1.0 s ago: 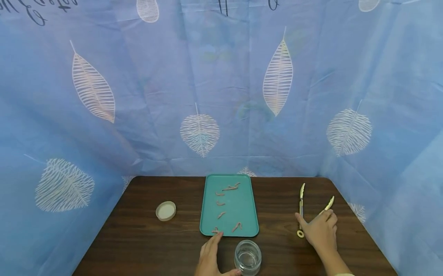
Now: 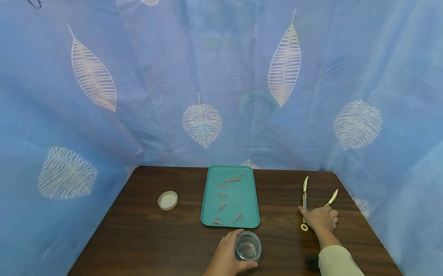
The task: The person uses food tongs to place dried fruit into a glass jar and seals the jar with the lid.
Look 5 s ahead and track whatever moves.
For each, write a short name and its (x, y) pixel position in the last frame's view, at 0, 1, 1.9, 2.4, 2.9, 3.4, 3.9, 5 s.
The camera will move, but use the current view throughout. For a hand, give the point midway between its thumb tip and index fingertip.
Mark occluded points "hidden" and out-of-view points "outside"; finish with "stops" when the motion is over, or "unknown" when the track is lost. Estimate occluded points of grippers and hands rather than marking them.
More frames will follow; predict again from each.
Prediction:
yellow-tipped metal tongs: (314, 204) (316, 202) (302, 205) (288, 208) (271, 221) (266, 225) (263, 223) (276, 228)
right hand: (319, 209) (321, 209) (307, 214) (300, 216) (285, 227) (278, 230) (278, 230) (291, 236)

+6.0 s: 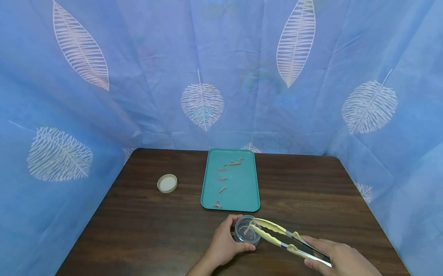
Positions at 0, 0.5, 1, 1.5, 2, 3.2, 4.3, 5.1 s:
yellow-tipped metal tongs: (289, 241) (288, 239) (287, 227) (284, 217) (272, 210) (241, 202) (242, 202) (260, 205)
dried fruit strip: (217, 205) (217, 205) (217, 205) (217, 205) (217, 205) hidden (218, 201) (230, 197)
right hand: (308, 248) (305, 247) (305, 234) (301, 225) (286, 216) (254, 207) (256, 207) (274, 212)

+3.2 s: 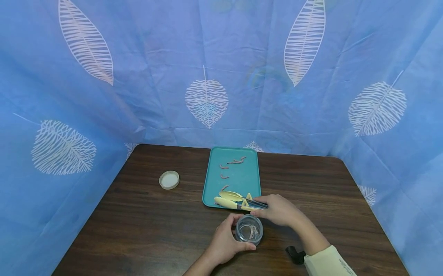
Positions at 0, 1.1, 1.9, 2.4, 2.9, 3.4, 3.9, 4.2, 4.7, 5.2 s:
yellow-tipped metal tongs: (243, 202) (244, 201) (263, 205) (275, 220) (287, 230) (288, 225) (286, 214) (285, 211) (273, 201) (258, 197)
dried fruit strip: hidden (220, 199) (232, 196) (239, 206) (249, 219) hidden hidden hidden hidden hidden
right hand: (257, 207) (259, 206) (276, 212) (289, 227) (304, 236) (305, 234) (300, 228) (296, 221) (284, 208) (270, 203)

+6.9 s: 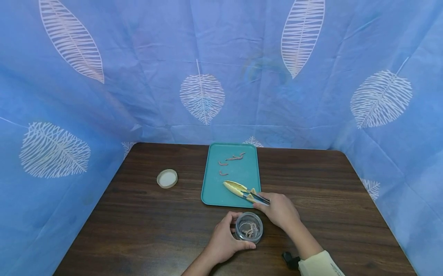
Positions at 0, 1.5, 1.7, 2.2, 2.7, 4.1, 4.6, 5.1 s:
yellow-tipped metal tongs: (248, 194) (274, 212) (277, 216) (283, 232) (286, 233) (265, 194) (253, 189) (246, 184)
dried fruit strip: (225, 184) hidden hidden (245, 216) hidden hidden hidden hidden
right hand: (261, 200) (288, 220) (291, 224) (299, 241) (302, 241) (278, 201) (266, 194) (259, 190)

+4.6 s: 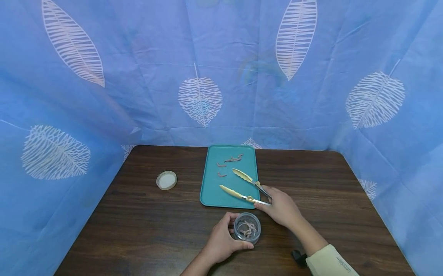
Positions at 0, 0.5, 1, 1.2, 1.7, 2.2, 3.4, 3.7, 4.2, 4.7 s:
yellow-tipped metal tongs: (251, 189) (244, 185) (243, 185) (243, 185) (245, 187) (250, 191) (268, 207) (273, 212) (281, 225) (285, 236)
dried fruit strip: (222, 175) (222, 175) (222, 175) (222, 174) (221, 175) (225, 176) (238, 186) (239, 190) (245, 204) (244, 220)
right hand: (263, 194) (257, 190) (255, 191) (256, 192) (257, 194) (262, 198) (282, 215) (286, 220) (296, 232) (302, 242)

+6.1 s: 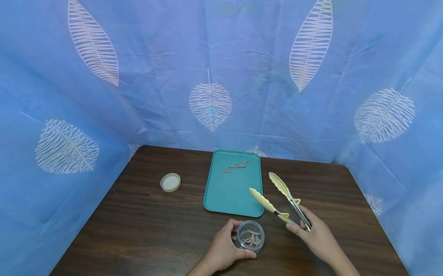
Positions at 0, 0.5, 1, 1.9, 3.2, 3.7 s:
yellow-tipped metal tongs: (286, 208) (272, 188) (268, 177) (264, 171) (264, 171) (271, 177)
right hand: (296, 214) (286, 194) (280, 183) (277, 176) (278, 175) (284, 182)

